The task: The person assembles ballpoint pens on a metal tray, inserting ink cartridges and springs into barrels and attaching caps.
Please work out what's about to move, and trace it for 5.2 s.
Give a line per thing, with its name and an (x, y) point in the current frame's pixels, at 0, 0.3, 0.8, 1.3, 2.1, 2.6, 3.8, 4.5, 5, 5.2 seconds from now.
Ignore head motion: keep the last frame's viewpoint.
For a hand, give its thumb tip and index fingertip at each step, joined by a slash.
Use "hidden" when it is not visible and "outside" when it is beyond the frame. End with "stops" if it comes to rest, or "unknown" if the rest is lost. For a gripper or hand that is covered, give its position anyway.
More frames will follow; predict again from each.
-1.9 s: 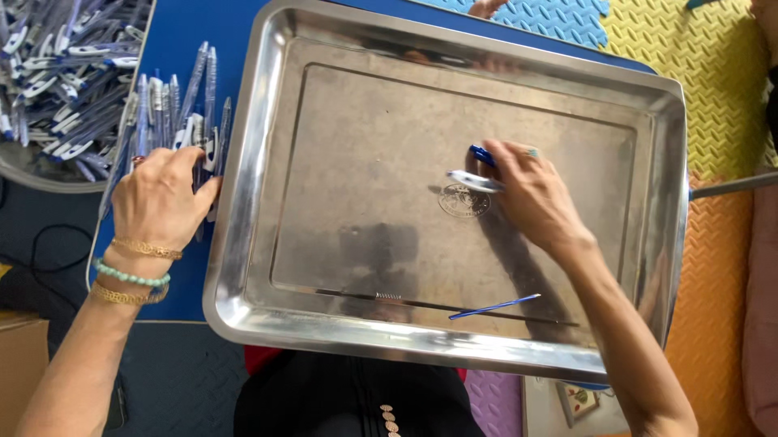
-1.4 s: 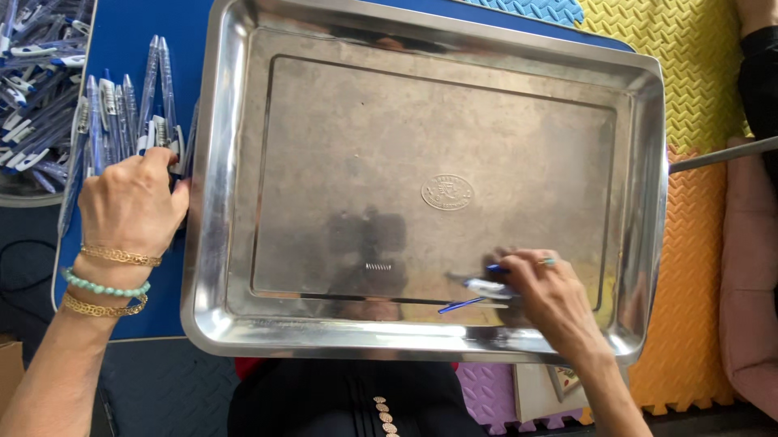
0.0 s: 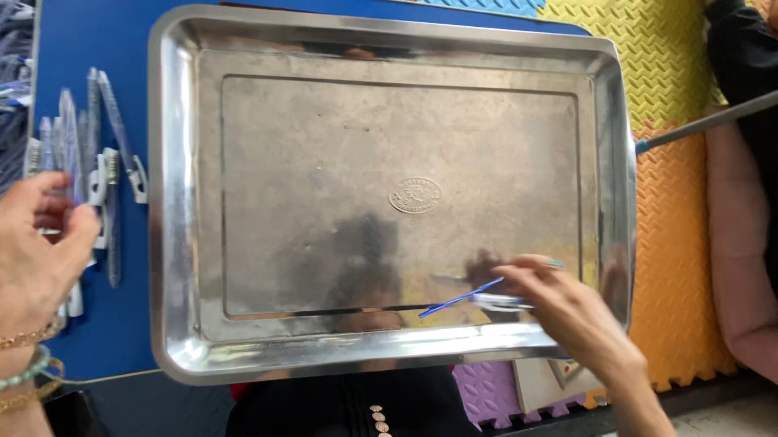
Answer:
clear pen with white clip: (508, 302) (473, 233) (551, 111) (450, 194) (512, 231) (498, 253) (572, 128) (584, 246) (583, 243) (587, 209)
clear pen with white clip: (73, 158) (292, 129) (452, 135) (420, 131) (375, 252) (371, 265) (335, 280) (270, 265) (225, 274) (224, 268)
blue ink cartridge: (462, 297) (454, 244) (518, 102) (516, 108) stops
blue ink cartridge: hidden hidden hidden hidden hidden hidden (393, 243) (429, 170) stops
blue pen plunger: hidden hidden hidden hidden (409, 177) (402, 188) (493, 182) (553, 291) (532, 290) (532, 290)
left hand: (84, 206)/(67, 174) (284, 155)/(296, 129) (432, 145)/(445, 132) (401, 160)/(389, 125) (387, 240)/(405, 217) (391, 261)/(406, 229) (343, 292)/(359, 262) (270, 280)/(280, 257) (247, 266)/(229, 225) (256, 245)/(234, 214)
right hand: (539, 309)/(500, 268) (494, 242)/(482, 231) (534, 114)/(544, 100) (468, 168)/(454, 150) (434, 231)/(450, 222) (412, 240)/(426, 236) (529, 146)/(515, 169) (575, 264)/(574, 285) (580, 267)/(592, 297) (571, 228)/(584, 228)

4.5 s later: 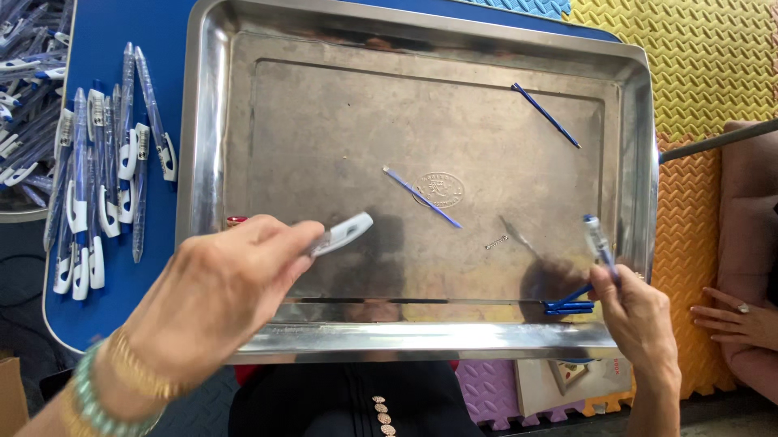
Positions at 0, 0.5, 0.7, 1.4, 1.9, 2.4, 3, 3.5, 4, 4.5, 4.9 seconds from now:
clear pen with white clip: (604, 255) (603, 252) (613, 218) (482, 150) (534, 136) (551, 107) (616, 160) (672, 97) (642, 133) (621, 170) (608, 177)
clear pen with white clip: (314, 249) (255, 258) (255, 252) (257, 223) (257, 223) (257, 223) (257, 223) (257, 223) (279, 242) (292, 316) (292, 316)
blue ink cartridge: (422, 197) (422, 197) (422, 197) (471, 151) (492, 149) (536, 104) (564, 91) stops
blue pen plunger: (571, 297) (548, 295) stops
small metal spring: (496, 243) (496, 243) (496, 243) (496, 243) (496, 243) (496, 243) (509, 178) (496, 85) stops
left hand: (304, 266)/(316, 244) (271, 253)/(258, 211) (284, 232)/(266, 200) (451, 140)/(439, 137) (452, 142)/(446, 141) (473, 189)/(472, 189) (487, 171)/(488, 183) (445, 88)/(455, 80) (287, 263)/(301, 229) (121, 190)/(111, 163) (147, 114)/(155, 83)
right hand: (595, 272)/(591, 293) (599, 276)/(608, 307) (595, 236)/(608, 236) (475, 163)/(488, 150) (528, 151)/(544, 149) (542, 120)/(558, 103) (608, 164)/(611, 149) (662, 84)/(623, 96) (662, 137)/(642, 115) (615, 174)/(608, 161) (597, 181)/(591, 167)

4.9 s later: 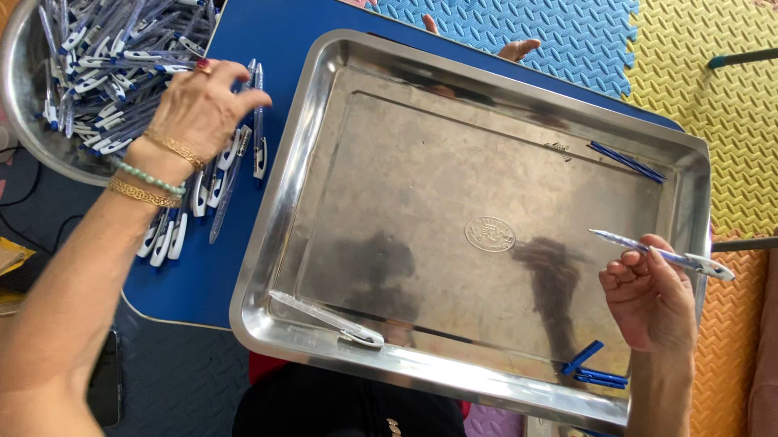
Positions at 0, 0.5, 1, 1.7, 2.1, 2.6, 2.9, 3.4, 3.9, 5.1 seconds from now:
clear pen with white clip: (663, 254) (658, 259) (644, 314) (562, 317) (566, 315) (518, 360) (542, 256) (601, 274) (568, 308) (493, 283)
clear pen with white clip: (239, 119) (251, 136) (293, 139) (448, 283) (447, 291) (435, 290) (427, 304) (346, 274) (328, 281) (331, 321)
blue ink cartridge: hidden hidden hidden hidden hidden hidden hidden hidden (407, 290) (496, 295)
blue pen plunger: hidden hidden hidden (483, 230) (484, 233) (476, 230) (494, 272) (567, 317) hidden hidden
left hand: (248, 117)/(263, 93) (260, 115)/(267, 121) (288, 193)/(306, 205) (453, 293)/(469, 264) (455, 302)/(468, 265) (445, 292)/(457, 260) (438, 309)/(457, 284) (348, 268)/(359, 268) (344, 273)/(335, 304) (375, 313)/(383, 289)
right hand: (650, 255)/(646, 240) (645, 260)/(643, 245) (598, 307)/(622, 305) (485, 290)/(508, 284) (500, 287)/(512, 290) (458, 304)/(459, 308) (494, 267)/(482, 264) (588, 287)/(581, 313) (554, 320)/(556, 316) (496, 303)/(502, 280)

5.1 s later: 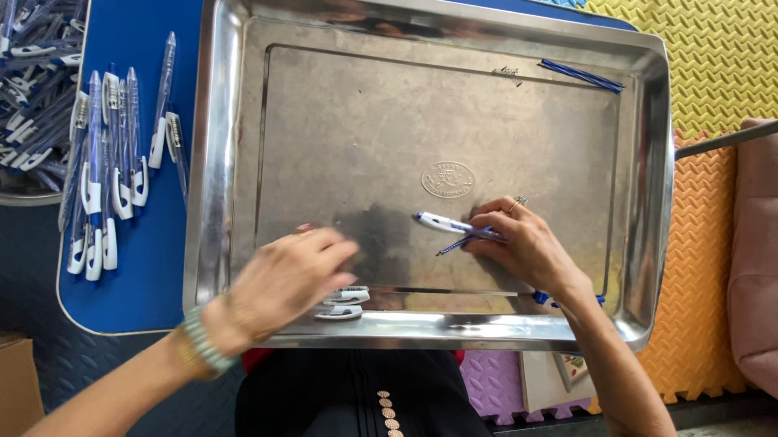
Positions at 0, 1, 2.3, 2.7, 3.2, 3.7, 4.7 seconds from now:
clear pen with white clip: (462, 228) (667, 103) (609, 195) (573, 226) (420, 269) (480, 272) (544, 351)
clear pen with white clip: (94, 146) (94, 146) (35, 139) (128, 214) (337, 384) (403, 336) (422, 330)
blue ink cartridge: (466, 240) (572, 85) stops
blue pen plunger: hidden hidden hidden hidden (392, 264) (452, 268) (444, 250)
left hand: (346, 282)/(351, 256) (378, 37)/(409, 22) (71, 127)/(71, 125) (18, 122)/(8, 113) (340, 363)/(364, 347) (405, 330)/(418, 287) (433, 321)/(437, 275)
right hand: (468, 247)/(470, 224) (644, 102)/(638, 113) (573, 197)/(551, 211) (537, 229)/(514, 234) (412, 262)/(369, 269) (436, 288)/(417, 275) (441, 309)/(464, 317)

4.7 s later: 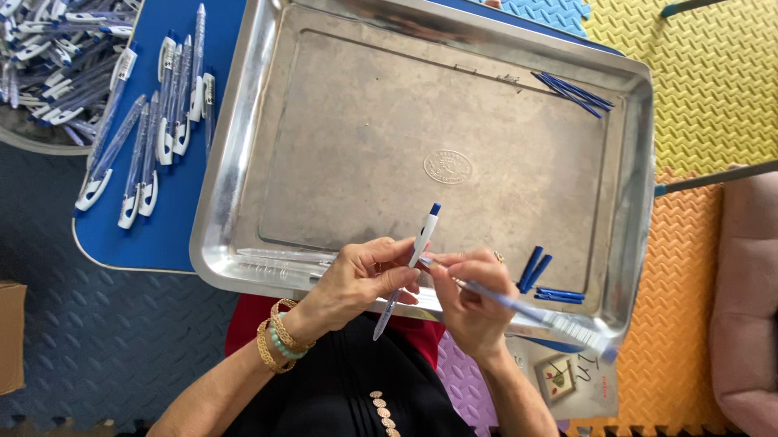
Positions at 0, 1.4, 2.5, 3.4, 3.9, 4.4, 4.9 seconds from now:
clear pen with white clip: (517, 306) (485, 295) (555, 209) (503, 207) (554, 167) (607, 107) (604, 135)
clear pen with white clip: (407, 271) (383, 267) (381, 278) (373, 216) (361, 110) (334, 228) (334, 248)
blue ink cartridge: hidden hidden hidden (453, 206) (520, 167) (562, 114) (560, 94)
blue pen plunger: (435, 210) (413, 204) (469, 228) (533, 264) stops
left hand: (419, 273)/(427, 236) (392, 267)/(411, 239) (393, 277)/(416, 252) (381, 221)/(382, 227) (382, 139)/(356, 144) (349, 218)/(360, 243) (184, 115)/(163, 98)
right hand: (427, 264)/(447, 272) (406, 260)/(428, 262) (509, 196)/(494, 227) (512, 207)/(508, 195) (559, 173)/(563, 167) (598, 125)/(615, 99) (584, 136)/(579, 136)

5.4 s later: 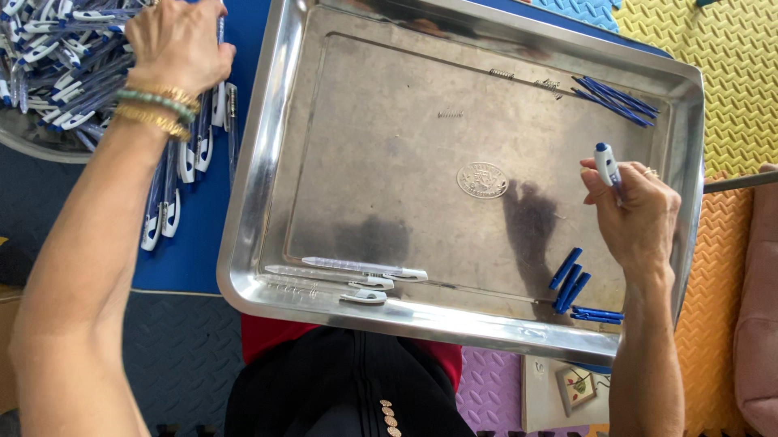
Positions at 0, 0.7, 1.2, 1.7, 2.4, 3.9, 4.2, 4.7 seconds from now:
clear pen with white clip: (610, 172) (454, 132) (524, 167) (591, 213) (565, 244) (664, 200) (606, 243) (506, 165)
clear pen with white clip: (220, 67) (222, 8) (466, 215) (446, 227) (443, 232) (396, 244) (389, 225) (424, 146)
blue pen plunger: hidden hidden (511, 146) (475, 166) (471, 166) (587, 234) (566, 279) hidden
left hand: (226, 53)/(216, 14) outside (442, 245)/(463, 205) (448, 232)/(457, 204) (446, 234)/(464, 208) (402, 245)/(434, 223) (396, 230)/(412, 225) (432, 164)/(442, 166)
right hand: (588, 169)/(590, 201) (463, 153)/(461, 129) (497, 170)/(465, 165) (606, 206)/(534, 201) (482, 221)/(502, 221) (617, 209)/(607, 243) (587, 249)/(606, 231) (497, 191)/(498, 182)

